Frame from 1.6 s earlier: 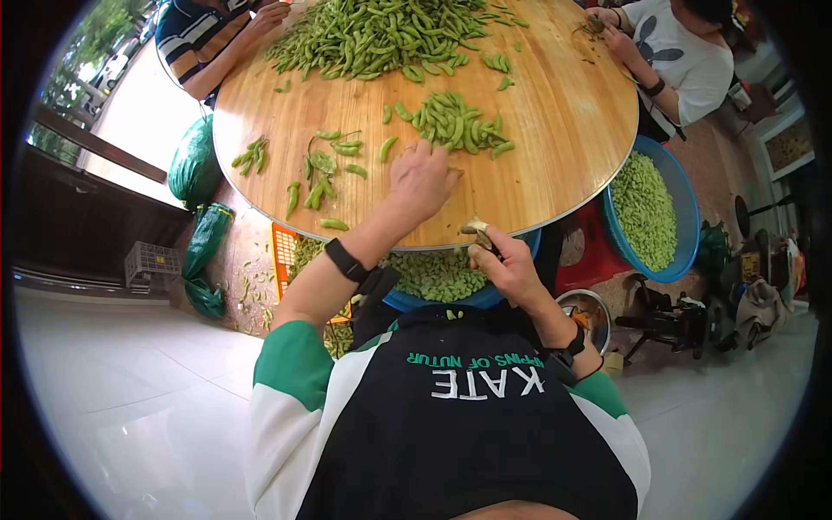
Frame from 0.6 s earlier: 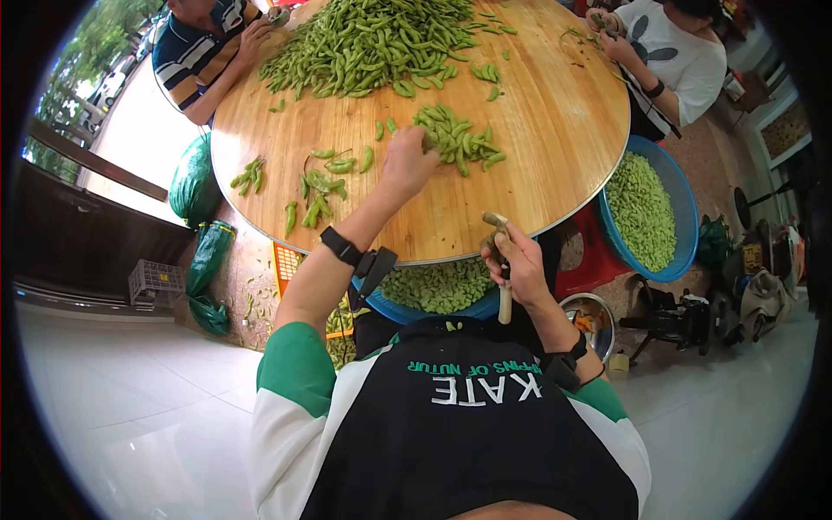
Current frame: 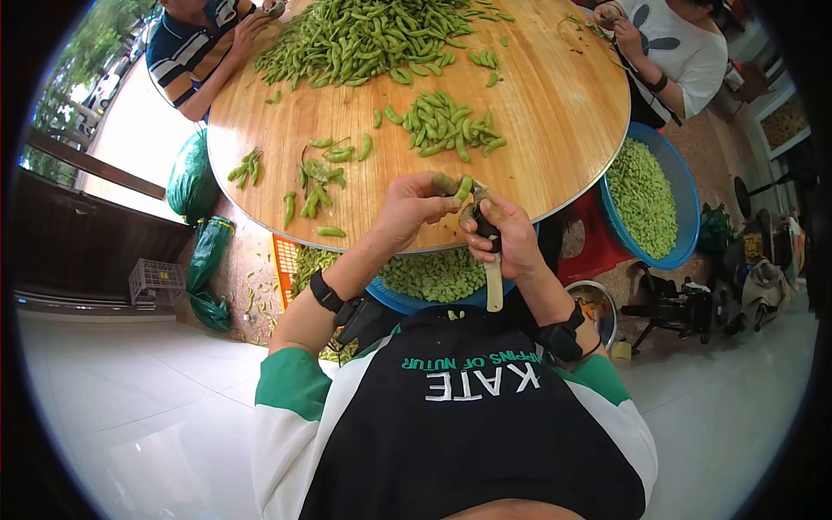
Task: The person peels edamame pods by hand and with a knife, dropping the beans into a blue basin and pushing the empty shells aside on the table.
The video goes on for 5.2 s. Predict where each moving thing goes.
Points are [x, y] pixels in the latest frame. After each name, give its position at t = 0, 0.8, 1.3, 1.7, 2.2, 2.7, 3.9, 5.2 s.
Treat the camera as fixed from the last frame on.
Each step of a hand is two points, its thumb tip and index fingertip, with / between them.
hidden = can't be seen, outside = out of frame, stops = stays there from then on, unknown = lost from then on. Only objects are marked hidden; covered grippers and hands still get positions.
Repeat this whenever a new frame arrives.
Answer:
small knife with cream handle: [490, 250] [490, 261] [484, 259] [495, 228] [483, 229] [477, 266] [487, 256] [496, 258]
green edamame pod: [464, 188] [468, 198] [459, 204] [457, 206] [461, 222] hidden [347, 176] [347, 176]
left hand: [455, 204]/[455, 194] [455, 208]/[459, 205] [446, 201]/[448, 214] [445, 217]/[446, 215] [451, 237]/[454, 234] [394, 172]/[398, 160] [451, 207]/[445, 205] [448, 197]/[459, 214]
right hand: [489, 199]/[469, 194] [485, 207]/[467, 199] [475, 216]/[463, 210] [469, 218]/[481, 195] [474, 225]/[475, 206] [467, 271]/[462, 253] [475, 214]/[457, 207] [478, 216]/[464, 206]

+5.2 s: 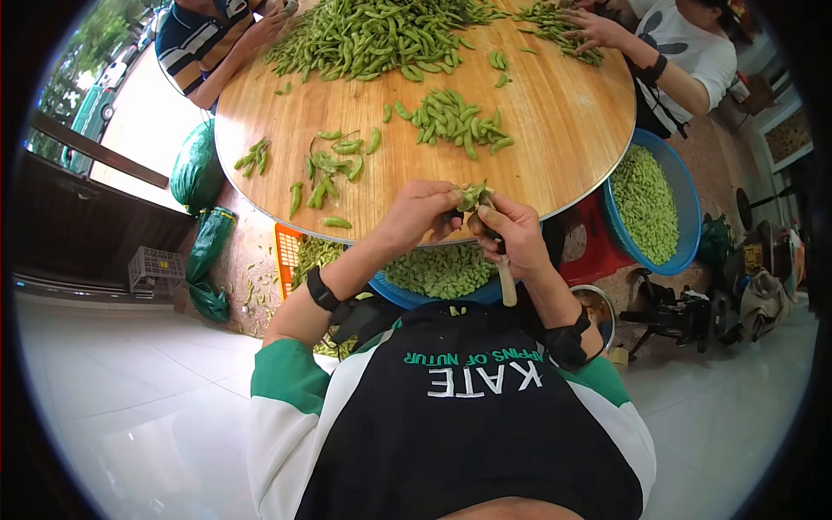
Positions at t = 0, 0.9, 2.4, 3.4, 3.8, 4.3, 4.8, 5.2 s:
small knife with cream handle: [501, 253] [490, 224] [513, 268] [510, 246] [490, 249] [479, 246] [473, 244] [487, 210]
green edamame pod: [472, 196] [470, 214] hidden hidden hidden hidden hidden hidden
green edamame pod: hidden hidden hidden [493, 182] [469, 183] [458, 176] [453, 179] [456, 182]
left hand: [456, 191]/[466, 208] [455, 213]/[460, 214] [415, 150]/[419, 146] [483, 192]/[481, 190] [461, 198]/[456, 193] [441, 180]/[443, 181] [437, 180]/[439, 191] [441, 196]/[439, 198]
right hand: [484, 211]/[471, 201] [482, 216]/[487, 201] [502, 237]/[491, 225] [508, 206]/[491, 194] [479, 205]/[465, 192] [472, 191]/[458, 182] [466, 197]/[455, 192] [459, 194]/[464, 178]

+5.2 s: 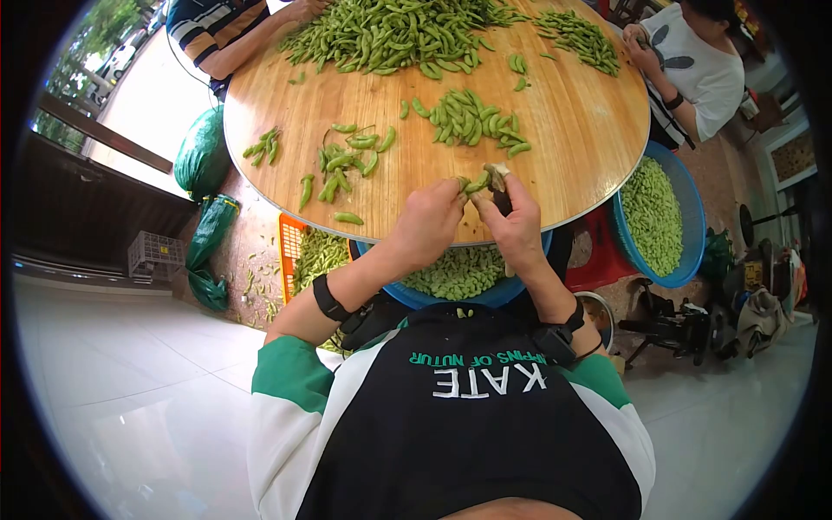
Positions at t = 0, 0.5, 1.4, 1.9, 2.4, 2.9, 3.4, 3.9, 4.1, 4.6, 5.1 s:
small knife with cream handle: [504, 214] [500, 215] [506, 260] [513, 271] [510, 265] [501, 282] [507, 252] [504, 258] [503, 258] [508, 246] [503, 247]
green edamame pod: [474, 185] [481, 204] [471, 251] [442, 192] hidden hidden hidden hidden hidden hidden hidden
green edamame pod: hidden hidden hidden hidden hidden hidden [481, 192] [485, 198] [481, 199] [485, 216] hidden
bunch of edamame shells: [337, 170] [337, 170] [337, 170] [337, 170] [312, 168] [302, 167] stops
left hand: [461, 199]/[458, 200] [475, 218]/[474, 212] [467, 260]/[478, 250] [491, 234]/[502, 201] [394, 203]/[365, 151] [416, 113]/[420, 103] [475, 194]/[476, 195] [475, 205]/[473, 202] [471, 204]/[468, 200] [477, 214]/[478, 217] [473, 248]/[471, 239]
right hand: [478, 197]/[484, 182] [487, 209]/[490, 190] [491, 254]/[494, 243] [482, 274]/[485, 263] [481, 261]/[487, 259] [499, 242]/[482, 242] [515, 205]/[497, 186] [501, 222]/[481, 205] [495, 222]/[479, 204] [487, 243]/[487, 214] [479, 242]/[491, 231]

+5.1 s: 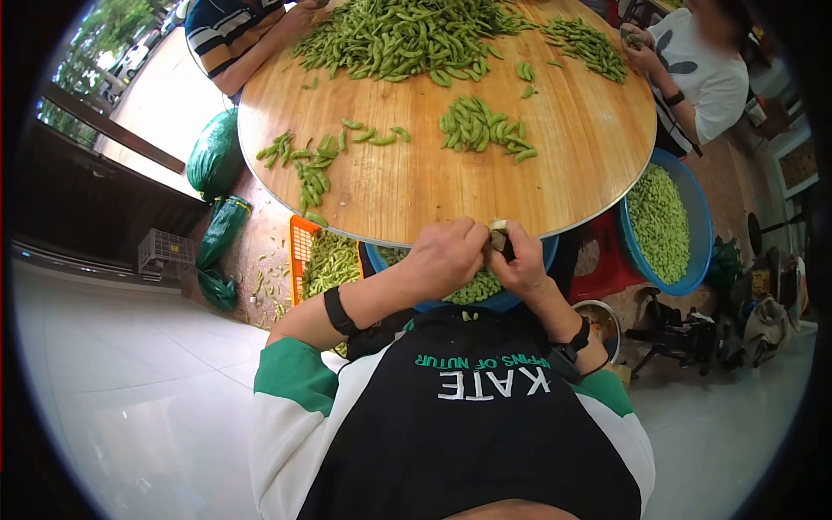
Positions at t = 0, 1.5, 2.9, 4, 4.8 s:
small knife with cream handle: [507, 250] [526, 258] [502, 255] [509, 272] [507, 267]
green edamame pod: hidden hidden [485, 199] [490, 217] [483, 213]
left hand: [477, 250]/[476, 241] [389, 151]/[400, 141] [479, 206]/[476, 203] [482, 225]/[491, 216] [477, 219]/[477, 217]
right hand: [484, 244]/[496, 234] [518, 227]/[515, 226] [495, 224]/[485, 222] [508, 221]/[493, 216] [499, 234]/[480, 216]

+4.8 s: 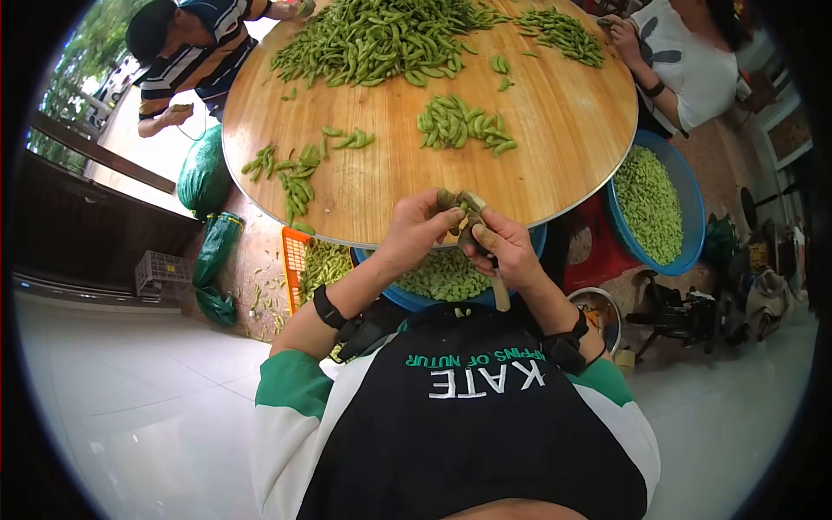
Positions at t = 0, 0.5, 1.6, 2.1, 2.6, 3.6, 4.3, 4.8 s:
small knife with cream handle: [491, 260] [492, 251] [488, 223] [504, 235] [521, 248] [504, 255] [495, 256] [487, 227]
green edamame pod: [462, 208] [465, 219] [358, 148] [356, 177] stops
green edamame pod: hidden hidden hidden hidden [513, 148] [480, 196] [473, 197] [464, 217]
left hand: [458, 214]/[458, 213] [456, 209]/[462, 207] [359, 153]/[361, 147] [462, 141]/[462, 134] [500, 157]/[500, 148] [466, 201]/[472, 195] [460, 206]/[464, 211] [464, 228]/[459, 227]
right hand: [480, 227]/[460, 212] [475, 230]/[459, 209] [434, 214]/[432, 206] [513, 206]/[516, 193] [492, 228]/[496, 220] [498, 209]/[481, 203] [488, 210]/[474, 206] [477, 222]/[478, 203]

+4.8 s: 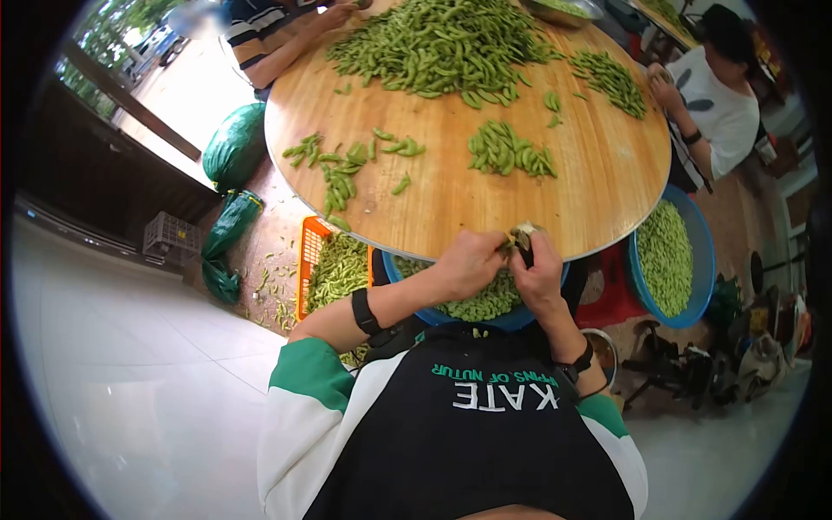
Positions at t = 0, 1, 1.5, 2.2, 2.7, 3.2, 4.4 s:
small knife with cream handle: [525, 256] [541, 270] [541, 273] [535, 281] [540, 282] [540, 287] [535, 271]
green edamame pod: [508, 243] [439, 220] [406, 210] stops
green edamame pod: hidden hidden [533, 208] [527, 220] [528, 224] [528, 223] [528, 231]
left hand: [503, 253]/[498, 251] [509, 166]/[508, 160] [530, 213]/[523, 203] [514, 227]/[514, 223] [515, 229]/[518, 224] [520, 227]/[519, 213] [516, 237]/[512, 249]
right hand: [516, 249]/[521, 232] [521, 265]/[525, 257] [545, 229]/[531, 219] [538, 237]/[524, 222] [541, 242]/[523, 231] [542, 236]/[528, 229] [532, 239]/[529, 238]

